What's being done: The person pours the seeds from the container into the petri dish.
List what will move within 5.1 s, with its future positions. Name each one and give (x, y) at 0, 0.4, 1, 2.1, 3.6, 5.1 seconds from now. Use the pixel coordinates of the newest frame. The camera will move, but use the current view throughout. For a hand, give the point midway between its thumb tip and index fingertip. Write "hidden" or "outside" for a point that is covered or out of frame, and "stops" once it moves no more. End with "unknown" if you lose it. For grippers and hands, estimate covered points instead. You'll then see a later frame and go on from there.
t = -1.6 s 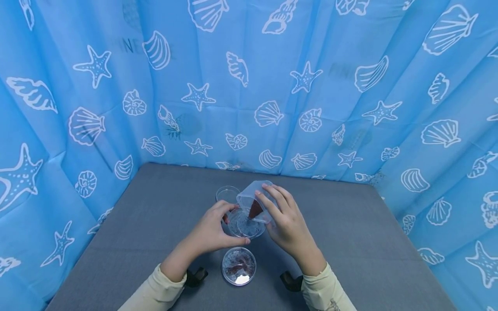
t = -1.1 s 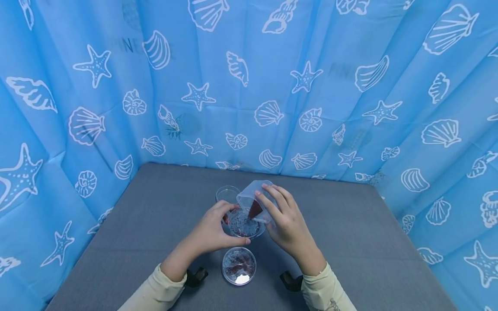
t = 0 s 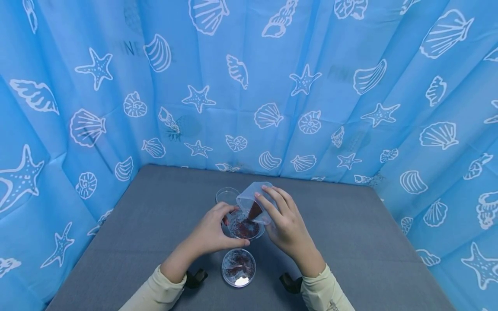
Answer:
clear square seed container: (256, 203) (256, 203) (263, 202) (297, 207) stops
clear petri dish: (244, 225) (244, 224) (244, 224) (241, 221) (239, 218) (236, 215)
left hand: (249, 225) (250, 225) (249, 223) (247, 221) (244, 219) (241, 216)
right hand: (266, 207) (266, 207) (275, 201) (307, 205) (285, 203) (262, 226)

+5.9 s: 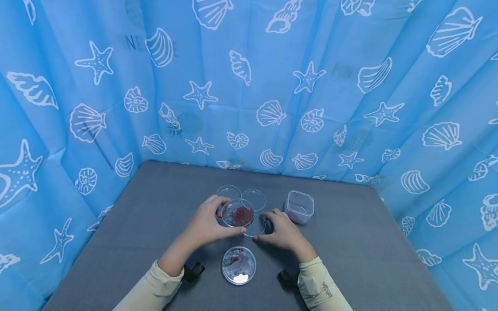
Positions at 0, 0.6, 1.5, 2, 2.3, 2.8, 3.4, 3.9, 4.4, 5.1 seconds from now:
clear petri dish: (237, 214) (238, 215) (235, 215) (230, 217) stops
clear petri dish lid: (253, 225) (253, 225) (252, 226) (251, 226) (251, 226) (251, 222) (259, 214) (263, 215) stops
right hand: (262, 225) (264, 225) (259, 225) (258, 226) (258, 226) (256, 219) (264, 211) (269, 212) (269, 214) (265, 211)

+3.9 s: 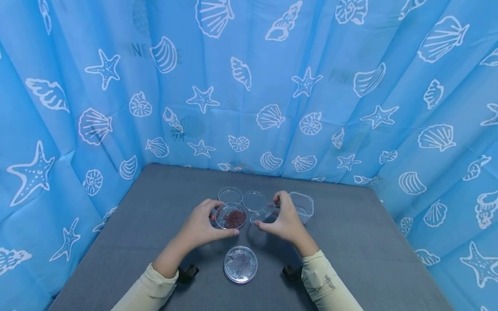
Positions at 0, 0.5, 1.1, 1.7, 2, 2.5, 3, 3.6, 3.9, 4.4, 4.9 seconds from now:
clear petri dish: (231, 217) (231, 217) (232, 217) (234, 219) (234, 219) (236, 223) (238, 224) stops
clear petri dish lid: (264, 213) (266, 213) (265, 211) (263, 212) (263, 210) (261, 213) (253, 218) (245, 222) stops
left hand: (236, 218) (236, 217) (236, 218) (239, 220) (238, 220) (241, 223) stops
right hand: (270, 212) (269, 213) (265, 211) (263, 215) (264, 213) (262, 215) (259, 221) (254, 224) stops

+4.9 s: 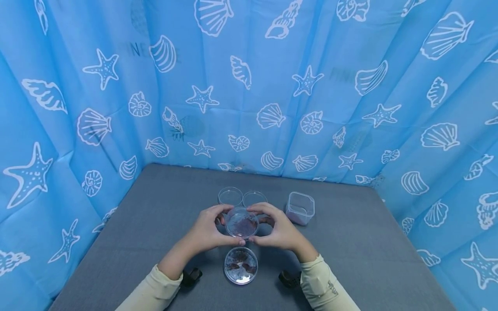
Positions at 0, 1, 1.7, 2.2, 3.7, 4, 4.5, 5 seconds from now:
clear petri dish: (241, 224) (242, 223) (242, 223) (242, 223) (239, 231) stops
clear petri dish lid: (242, 222) (243, 222) (242, 221) (242, 221) (239, 229) stops
left hand: (244, 224) (243, 224) (243, 223) (242, 223) (237, 234) (238, 236) (236, 235) (235, 222)
right hand: (254, 224) (254, 225) (254, 224) (254, 225) (251, 233) (252, 235) (254, 234) (270, 218)

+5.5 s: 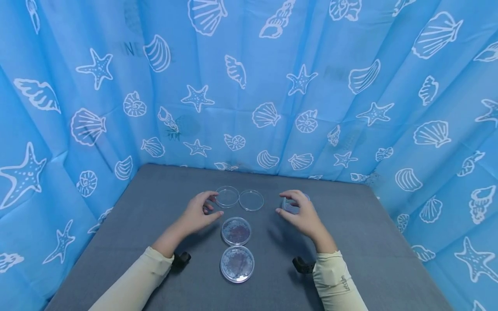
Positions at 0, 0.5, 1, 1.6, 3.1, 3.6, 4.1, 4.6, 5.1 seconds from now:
clear square seed container: (296, 206) (297, 206) (296, 206) (295, 206) (290, 201) (280, 199) (269, 197) (261, 198) (257, 200)
clear petri dish: (226, 196) (226, 196) (226, 196) (227, 196) (220, 198) (223, 201) (229, 211) (235, 217) (236, 219)
left hand: (226, 204) (225, 198) (227, 194) (229, 195) (225, 197) (228, 201) (235, 212) (240, 218) (242, 218)
right hand: (283, 203) (303, 199) (306, 201) (306, 203) (300, 197) (290, 196) (279, 196) (271, 198) (267, 201)

